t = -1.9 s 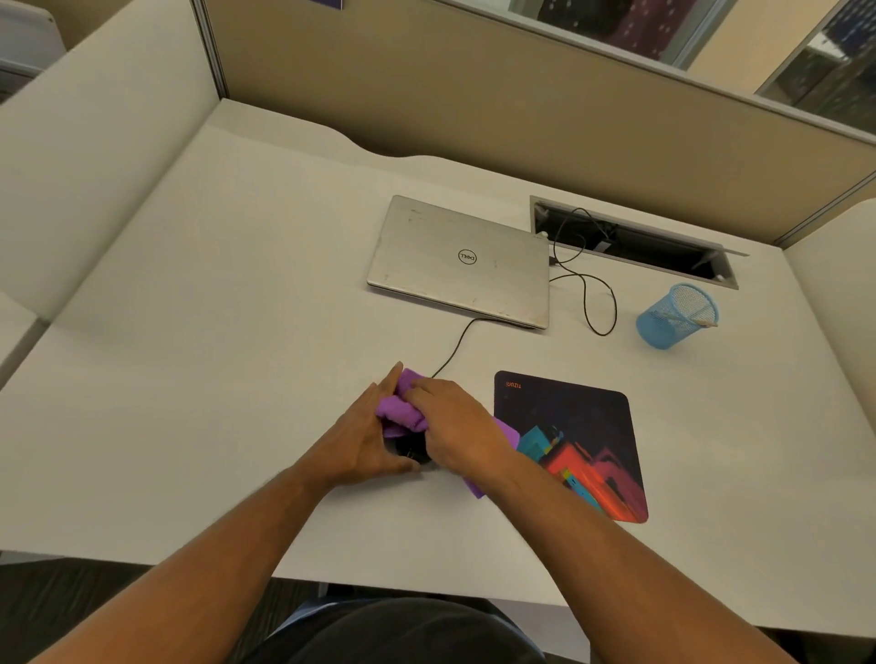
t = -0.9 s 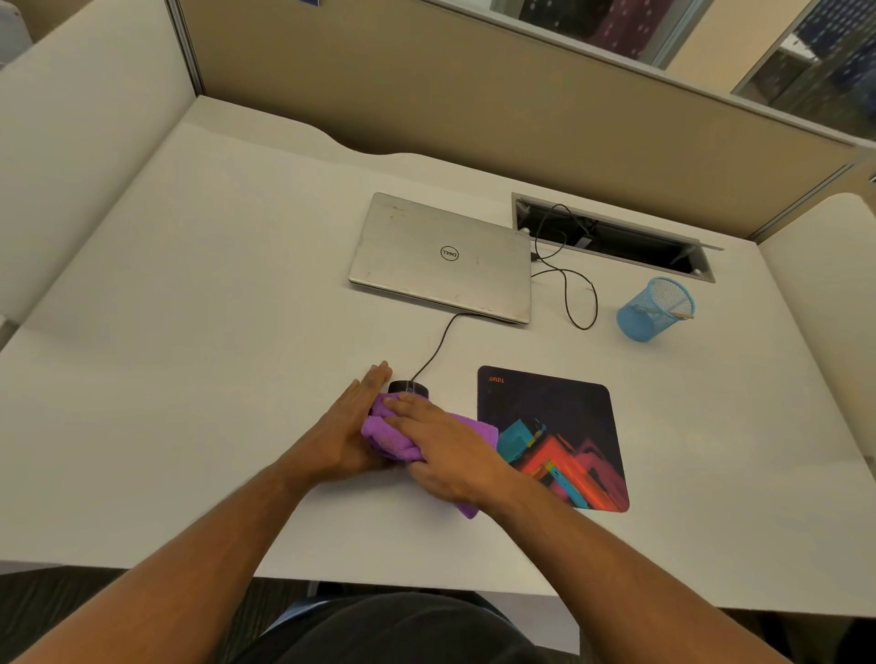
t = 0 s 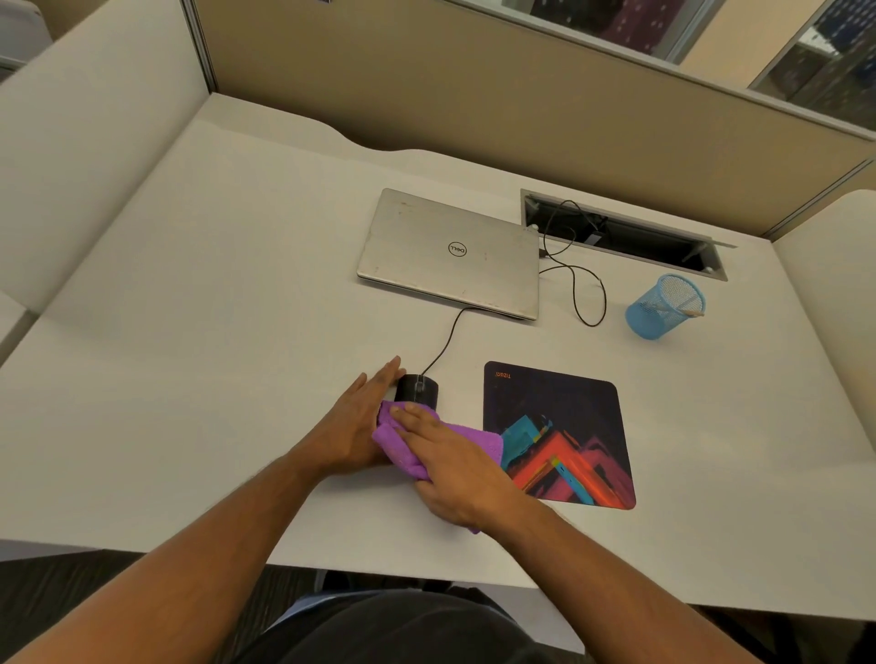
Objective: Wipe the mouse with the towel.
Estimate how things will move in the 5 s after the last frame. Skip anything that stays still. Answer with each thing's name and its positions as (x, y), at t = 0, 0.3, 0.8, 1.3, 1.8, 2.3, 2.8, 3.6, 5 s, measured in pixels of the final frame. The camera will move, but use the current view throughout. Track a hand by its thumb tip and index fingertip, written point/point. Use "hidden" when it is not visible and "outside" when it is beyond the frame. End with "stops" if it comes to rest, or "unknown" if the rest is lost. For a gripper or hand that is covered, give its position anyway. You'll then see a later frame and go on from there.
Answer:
black wired mouse: (416, 397) (408, 429) (405, 429) (414, 421) (413, 398) (403, 422) (414, 390) (415, 391) (407, 410)
purple towel: (411, 445) (421, 414) (426, 420) (441, 413) (423, 439) (420, 409) (414, 436) (427, 433) (441, 405)
right hand: (410, 470)/(392, 413) (427, 424)/(411, 378) (424, 423)/(420, 377) (441, 398)/(436, 382) (420, 447)/(425, 394) (411, 401)/(408, 362) (427, 456)/(384, 417) (401, 448)/(404, 454) (441, 399)/(429, 375)

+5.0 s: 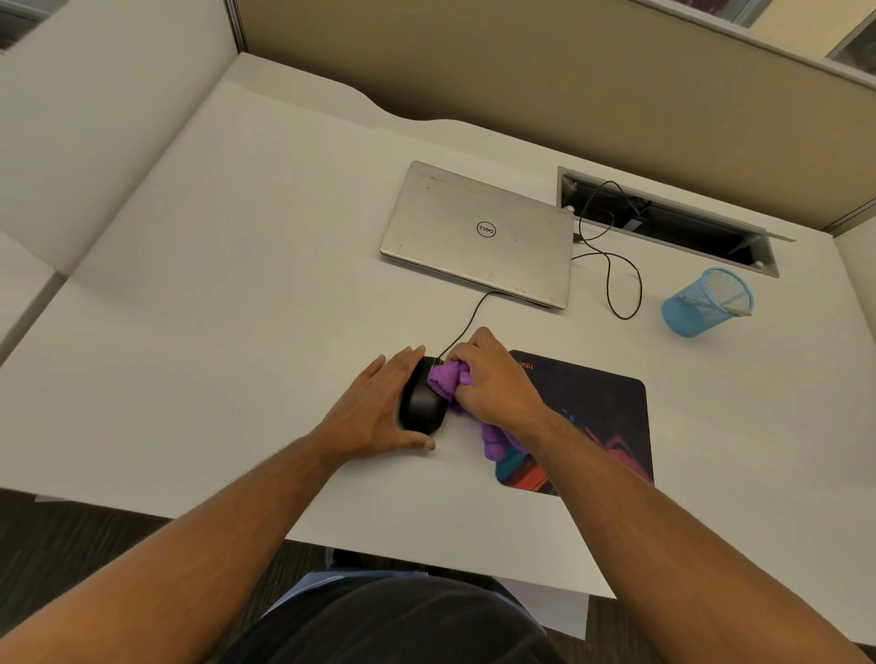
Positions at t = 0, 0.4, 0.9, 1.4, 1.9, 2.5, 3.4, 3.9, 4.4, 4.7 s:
black wired mouse: (423, 396) (426, 394) (425, 376) (421, 397) (419, 382) (410, 382) (404, 397) (418, 386) (408, 339) (412, 344)
purple towel: (458, 393) (479, 395) (427, 408) (449, 407) (437, 401) (458, 396) (436, 381) (476, 441) (452, 385) (453, 393)
left hand: (441, 441)/(421, 347) (437, 442)/(418, 343) (433, 436)/(416, 348) (437, 435)/(416, 342) (437, 430)/(413, 345) (426, 424)/(409, 342) (438, 433)/(420, 343) (430, 431)/(412, 329) (420, 381)/(395, 281) (422, 388)/(400, 287)
right hand: (459, 386)/(449, 361) (489, 347)/(486, 345) (419, 432)/(421, 393) (436, 350)/(443, 359) (437, 405)/(447, 387) (401, 420)/(395, 392) (423, 383)/(442, 364) (488, 391)/(484, 409) (461, 342)/(469, 330) (437, 385)/(448, 349)

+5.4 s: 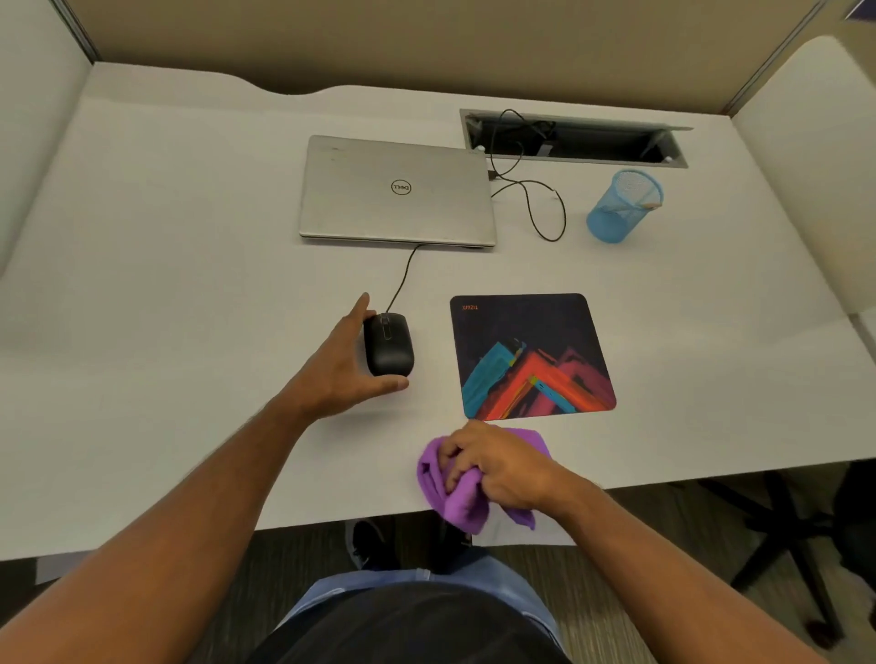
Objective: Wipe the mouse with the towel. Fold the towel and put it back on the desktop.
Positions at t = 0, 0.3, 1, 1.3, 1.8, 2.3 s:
black wired mouse: (387, 345) (403, 357) stops
purple towel: (472, 482) (585, 517) (735, 451) (732, 388) (702, 353) (692, 351)
left hand: (408, 385)/(371, 300) (425, 396)/(386, 312) (422, 405)/(395, 317) (421, 402)/(402, 314) (424, 397)/(399, 319) (424, 395)/(401, 319)
right hand: (467, 486)/(449, 482) (584, 507)/(566, 514) (741, 447)/(731, 423) (746, 396)/(751, 378) (707, 326)/(701, 330) (651, 348)/(672, 322)

